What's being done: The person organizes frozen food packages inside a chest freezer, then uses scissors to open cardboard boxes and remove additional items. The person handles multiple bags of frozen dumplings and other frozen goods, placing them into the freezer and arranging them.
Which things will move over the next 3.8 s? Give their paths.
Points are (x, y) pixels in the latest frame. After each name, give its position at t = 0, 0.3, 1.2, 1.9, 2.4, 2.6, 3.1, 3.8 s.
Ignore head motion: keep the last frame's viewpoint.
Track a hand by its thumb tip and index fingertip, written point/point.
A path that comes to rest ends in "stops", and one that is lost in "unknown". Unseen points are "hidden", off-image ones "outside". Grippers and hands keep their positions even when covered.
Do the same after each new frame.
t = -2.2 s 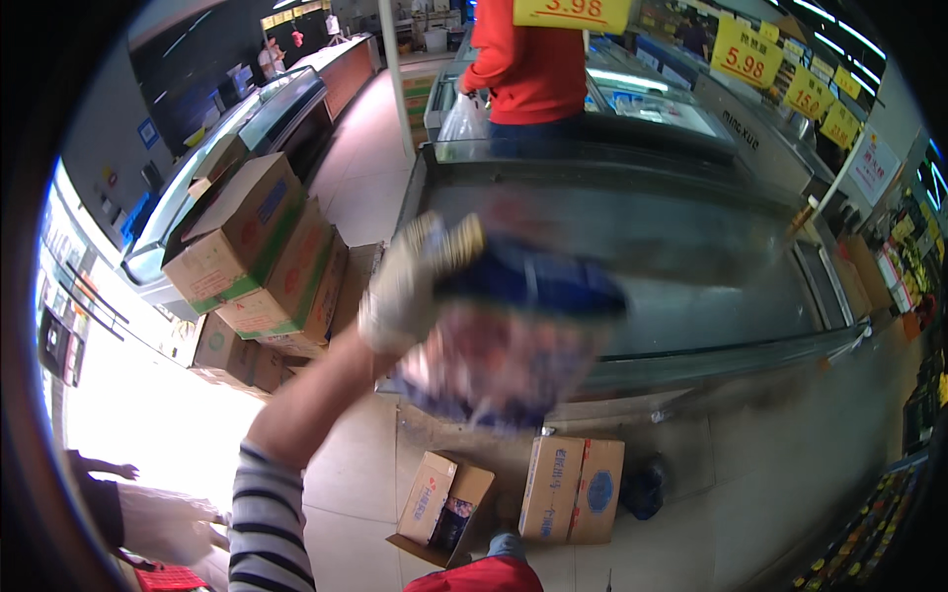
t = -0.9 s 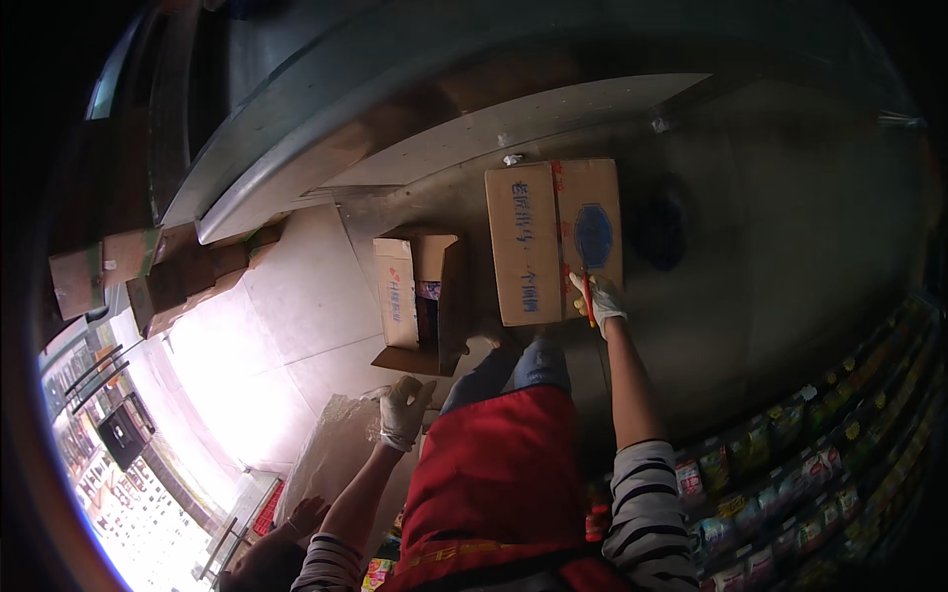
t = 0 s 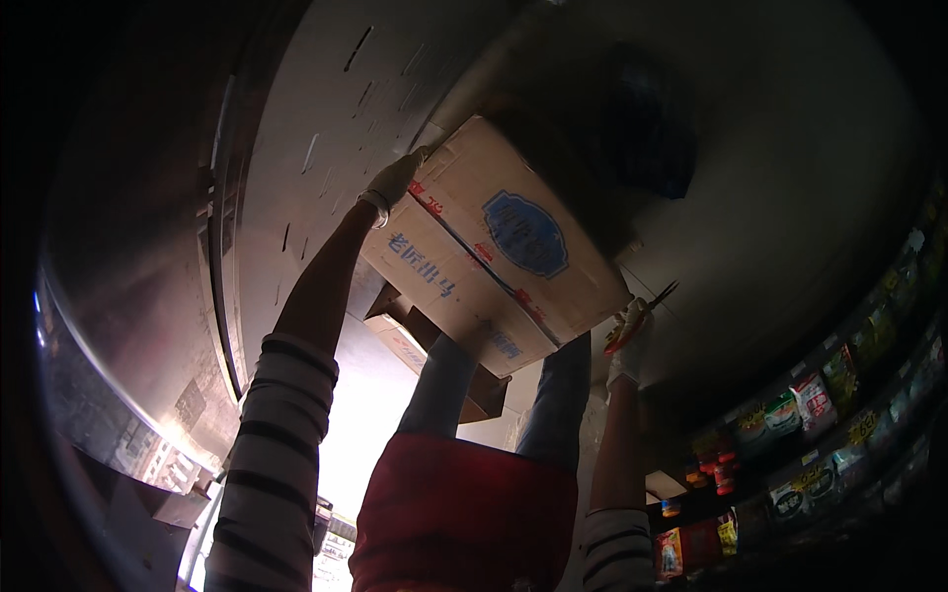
cardboard box with blue oval logo: (489, 255) (489, 249) (511, 240) (509, 244) (500, 250) (499, 251) (487, 251) (485, 252)
red and yellow handled scissors: (637, 317) (626, 291) (615, 302) (612, 303) (620, 300) (621, 300) (635, 292) (648, 286)
left hand: (425, 153)/(421, 146) (409, 159)/(421, 163) (359, 186)/(372, 213) (359, 190)/(374, 207) (368, 187)/(380, 213) (370, 186)/(382, 214) (392, 183)/(397, 195) (376, 214)/(395, 216)
right hand: (633, 312)/(635, 305) (620, 290)/(628, 279) (600, 295)/(622, 286) (598, 298)/(622, 285) (599, 296)/(622, 286) (601, 296)/(623, 284) (637, 285)/(631, 276) (648, 276)/(642, 270)

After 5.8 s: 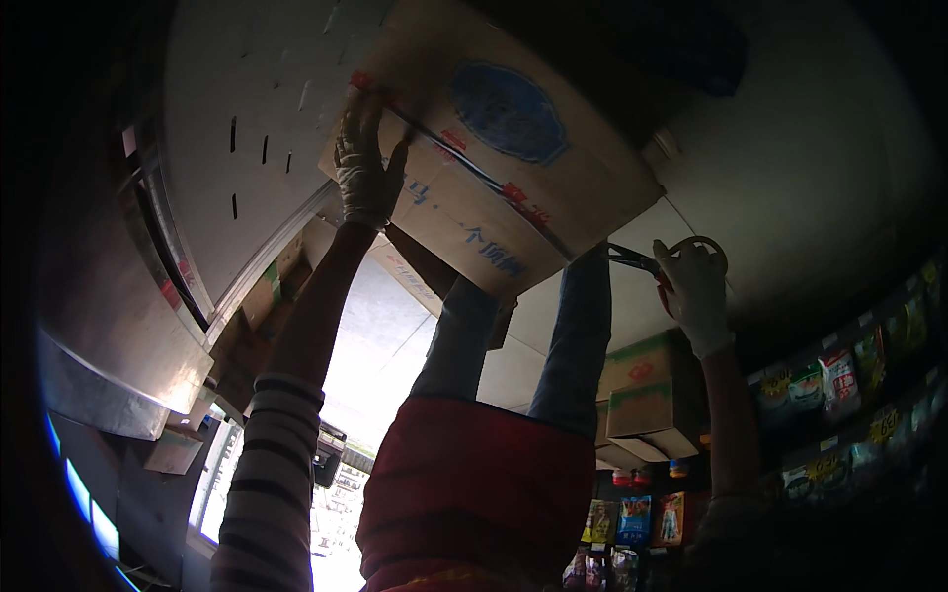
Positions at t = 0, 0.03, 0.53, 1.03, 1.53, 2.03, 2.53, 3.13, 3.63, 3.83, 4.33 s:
cardboard box with blue oval logo: (486, 155) (487, 155) (490, 149) (493, 156) (491, 157) (470, 147) (458, 145) (388, 196) (397, 162) (404, 160) (430, 186)
red and yellow handled scissors: (659, 266) (660, 266) (660, 255) (658, 256) (620, 248) (621, 288) (627, 299) (632, 306) (621, 313) (641, 319) hidden
left hand: (405, 141)/(378, 98) (405, 139)/(378, 98) (389, 115)/(359, 79) (382, 107)/(350, 79) (368, 99)/(351, 87) (370, 90)/(356, 93) (373, 79)/(373, 97) (367, 221)/(381, 233) (361, 240)/(373, 248) (363, 240)/(376, 245) (360, 229)/(376, 238)
right hand: (663, 272)/(663, 242) (661, 270)/(662, 241) (665, 260)/(657, 228) (670, 256)/(657, 228) (630, 239)/(617, 222) (622, 302)/(618, 280) (621, 315)/(619, 290) (632, 308)/(632, 290) (621, 315)/(616, 300) (647, 317)/(641, 301) (614, 147)/(617, 134)

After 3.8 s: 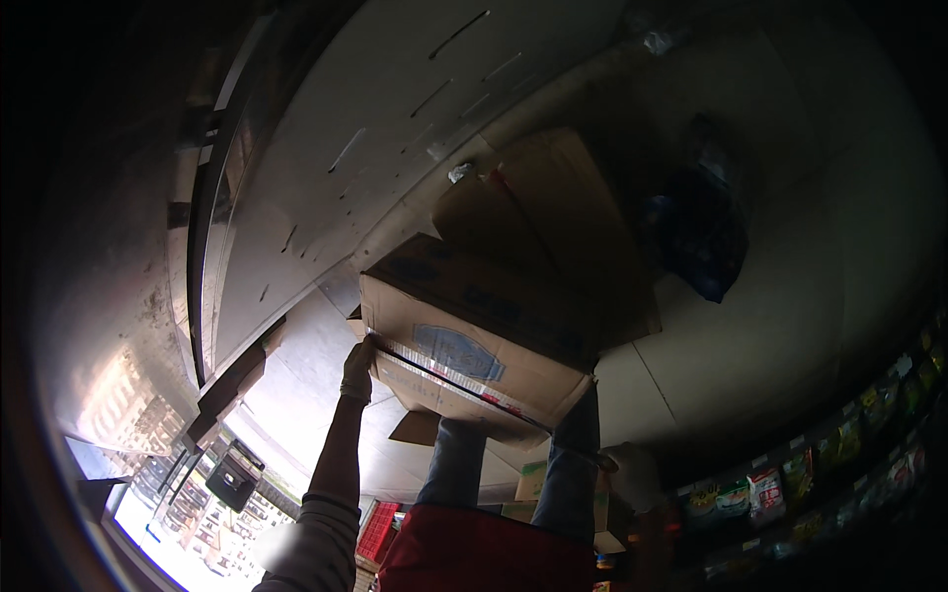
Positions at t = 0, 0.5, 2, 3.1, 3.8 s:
cardboard box with blue oval logo: (468, 349) (469, 352) (732, 59) (564, 44) (564, 44)
red and yellow handled scissors: (601, 462) hidden (848, 231) (445, 206) (435, 140)
left hand: (367, 341)/(377, 348) (367, 329)/(379, 342) (662, 2)/outside (403, 183)/(399, 169) (401, 196)/(395, 183)
right hand: (606, 461)/(604, 448) (609, 316)/(613, 299) (854, 212)/(839, 214) (426, 214)/(446, 217) (437, 155)/(443, 142)

